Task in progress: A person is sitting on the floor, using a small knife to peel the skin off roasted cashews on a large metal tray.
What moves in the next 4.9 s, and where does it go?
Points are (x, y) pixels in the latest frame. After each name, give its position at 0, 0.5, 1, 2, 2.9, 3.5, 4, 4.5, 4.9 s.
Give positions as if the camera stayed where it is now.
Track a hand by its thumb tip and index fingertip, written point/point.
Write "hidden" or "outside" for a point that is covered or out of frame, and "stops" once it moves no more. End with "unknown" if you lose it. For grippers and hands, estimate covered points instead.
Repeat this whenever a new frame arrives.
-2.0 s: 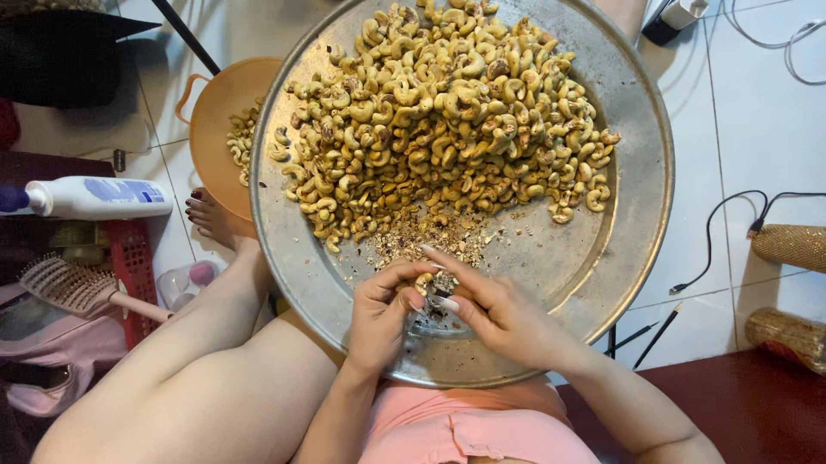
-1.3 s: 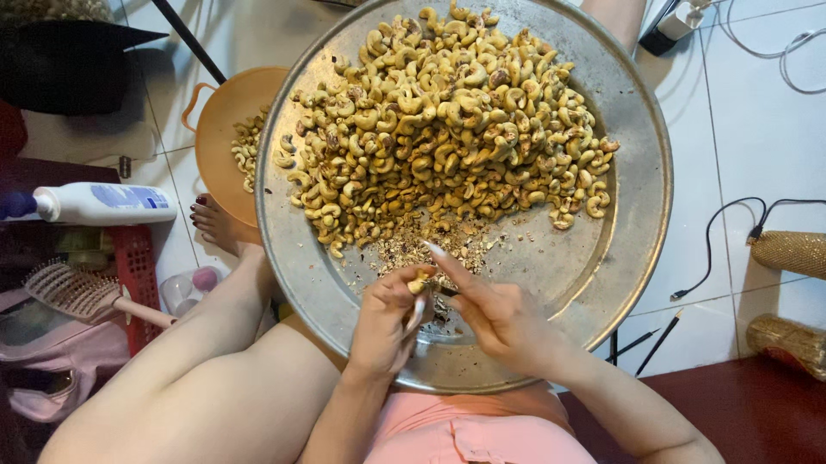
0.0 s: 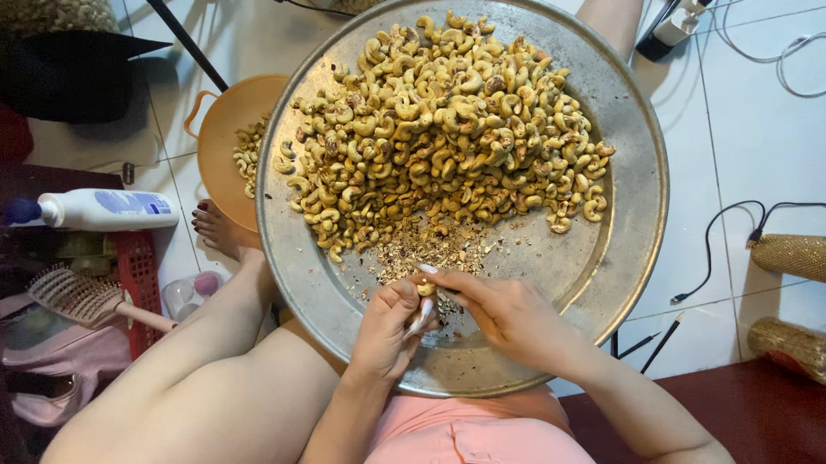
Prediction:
left hand: (414, 281)/(435, 282) (416, 281)/(437, 281) (415, 282)/(434, 279) (411, 298)/(432, 279) (419, 283)/(438, 278) (431, 296)/(425, 276) (439, 299)/(425, 283) (438, 298)/(425, 286) (451, 310)/(436, 293)
right hand: (463, 294)/(427, 276) (460, 294)/(424, 274) (456, 296)/(421, 273) (453, 311)/(423, 274) (459, 295)/(423, 265) (449, 302)/(416, 262) (467, 304)/(433, 270) (479, 302)/(435, 270) (467, 312)/(430, 273)

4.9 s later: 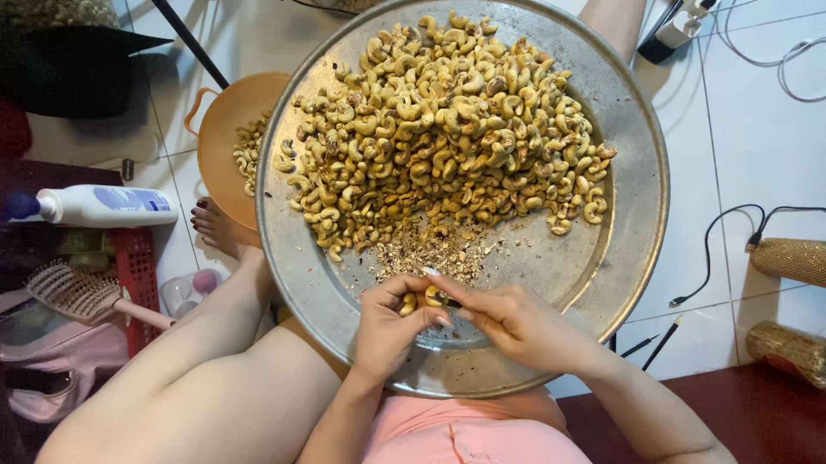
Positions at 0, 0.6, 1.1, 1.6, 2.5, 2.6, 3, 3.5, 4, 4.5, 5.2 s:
small knife: (450, 303) (527, 262) (526, 271) (515, 277) (443, 314) (441, 313) (436, 313) (437, 314) (437, 313) (435, 311) (442, 303)
left hand: (451, 312)/(437, 294) (429, 228)/(437, 228) (435, 230)/(440, 217) (416, 250)/(434, 228) (426, 305)/(433, 285) (424, 305)/(430, 285) (418, 307)/(426, 287) (421, 309)/(431, 295) (421, 310)/(425, 289) stops
right hand: (468, 314)/(431, 275) (528, 281)/(543, 230) (530, 287)/(532, 239) (520, 295)/(514, 250) (454, 320)/(432, 269) (451, 318)/(429, 269) (446, 318)/(420, 272) (448, 318)/(425, 269) (448, 320)/(419, 275) (447, 317)/(421, 272) (451, 313)/(430, 267)

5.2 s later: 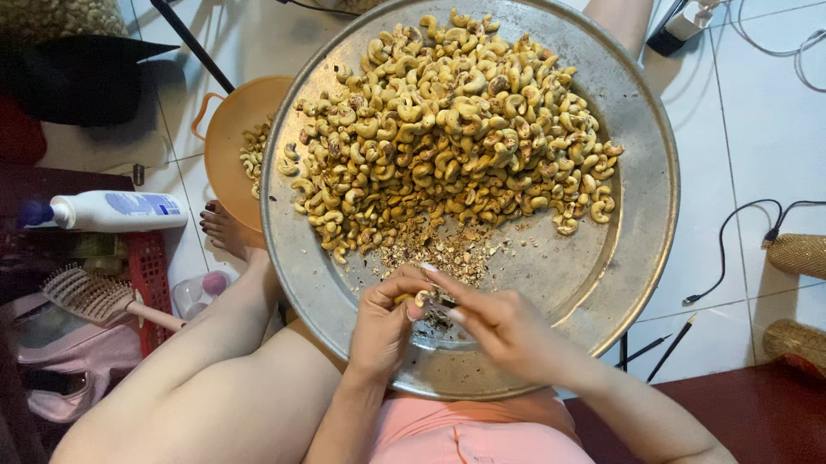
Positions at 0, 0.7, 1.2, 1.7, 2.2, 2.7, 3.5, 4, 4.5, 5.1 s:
small knife: (443, 305) (440, 315) (444, 307) (445, 312) (445, 316) (458, 308) (421, 311) (456, 291) (463, 287) (437, 304)
roasted cashew: (421, 298) (421, 303) (424, 303) (423, 302) (426, 305) (395, 297) (406, 302) (408, 274) (419, 281) (420, 285)
left hand: (419, 309)/(430, 290) (421, 296)/(432, 292) (423, 297)/(433, 296) (428, 301)/(430, 292) (431, 307)/(433, 297) (382, 310)/(399, 290) (406, 316)/(406, 289) (410, 283)/(414, 264) (414, 285)/(429, 270) (414, 295)/(422, 280)
right hand: (452, 315)/(429, 270) (454, 318)/(428, 269) (453, 318)/(426, 279) (456, 323)/(428, 281) (457, 324)/(424, 281) (462, 317)/(444, 263) (432, 328)/(410, 286) (460, 306)/(446, 257) (467, 302)/(451, 254) (442, 314)/(427, 264)

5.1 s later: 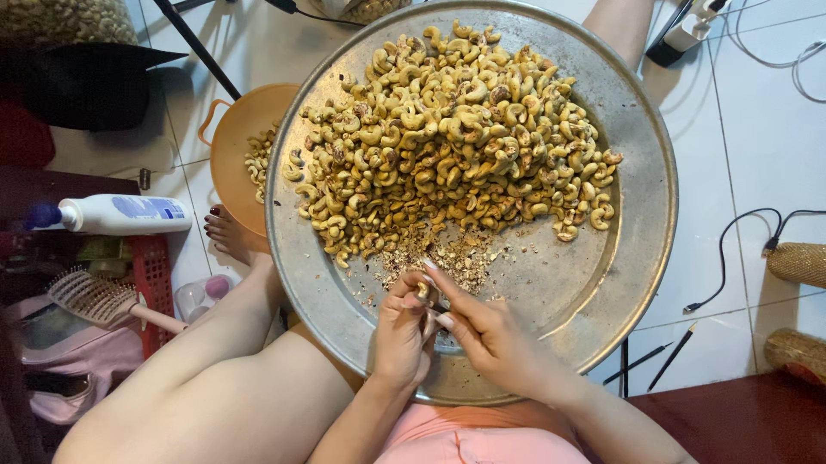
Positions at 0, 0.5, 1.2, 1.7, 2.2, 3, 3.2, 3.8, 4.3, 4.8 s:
small knife: (439, 308) (440, 310) (441, 302) (439, 301) (438, 308) (445, 301) (445, 303) (535, 263) (531, 272) (523, 287)
left hand: (415, 299)/(424, 284) (412, 303)/(425, 283) (413, 305)/(429, 288) (409, 303)/(423, 285) (407, 290)/(427, 285) (411, 292)/(436, 285) (427, 294)/(425, 292) (467, 226)/(465, 215) (479, 231)/(475, 224) (477, 297)/(470, 279)
right hand: (443, 319)/(429, 268) (444, 323)/(425, 273) (447, 316)/(426, 273) (450, 314)/(429, 273) (446, 322)/(426, 272) (460, 317)/(436, 274) (457, 316)/(436, 274) (536, 279)/(530, 237) (534, 289)/(522, 247) (524, 300)/(503, 261)

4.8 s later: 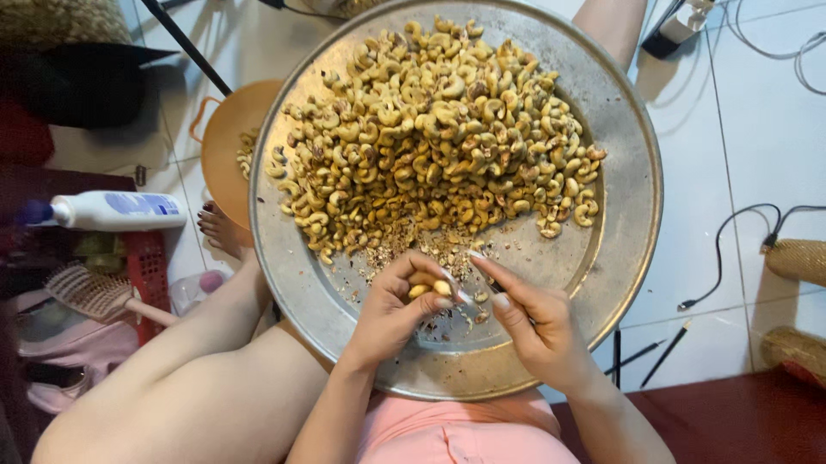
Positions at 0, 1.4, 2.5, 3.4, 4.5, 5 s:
small knife: (494, 287) (413, 304) (455, 292) (483, 286) (414, 317) (417, 313)
roasted cashew: (441, 287) (394, 299) hidden hidden hidden hidden
roasted cashew: hidden hidden hidden (416, 268) (401, 299) (399, 302)
left hand: (449, 297)/(444, 278) (391, 310)/(407, 290) (165, 173)/(149, 147) (418, 272)/(424, 257) (397, 303)/(416, 292) (396, 304)/(414, 296)
right hand: (494, 300)/(476, 261) (422, 319)/(403, 275) (459, 307)/(453, 254) (486, 299)/(480, 246) (421, 321)/(405, 268) (424, 323)/(402, 276)

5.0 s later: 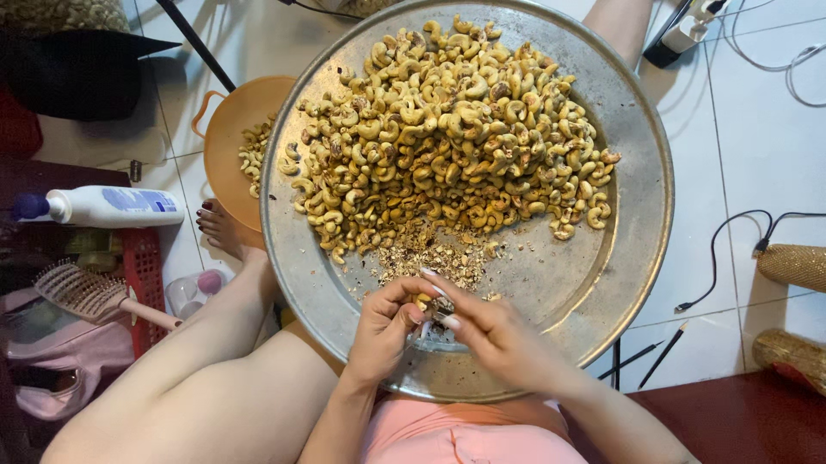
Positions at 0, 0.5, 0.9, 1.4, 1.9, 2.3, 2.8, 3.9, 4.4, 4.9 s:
small knife: (440, 313) (444, 317) (448, 310) (459, 312) (525, 284) (522, 284) (490, 302) (445, 315) (445, 305) (444, 301)
roasted cashew: (422, 302) (429, 300) (426, 298) (414, 277) hidden hidden hidden hidden hidden hidden
roasted cashew: hidden hidden hidden hidden hidden (436, 249) (421, 273) (426, 294) stops
left hand: (421, 304)/(436, 296) (426, 304)/(445, 300) (421, 305)/(437, 289) (411, 279)/(429, 273) (436, 215)/(445, 204) (437, 258)/(451, 244) (420, 281)/(431, 263) (423, 300)/(435, 289) (420, 313)/(444, 284) (415, 312)/(434, 284)
right hand: (447, 323)/(425, 276) (455, 324)/(430, 282) (458, 321)/(440, 265) (459, 324)/(455, 272) (532, 299)/(535, 243) (527, 297)/(527, 243) (491, 312)/(479, 254) (456, 321)/(433, 267) (455, 317)/(435, 268) (455, 311)/(437, 274)

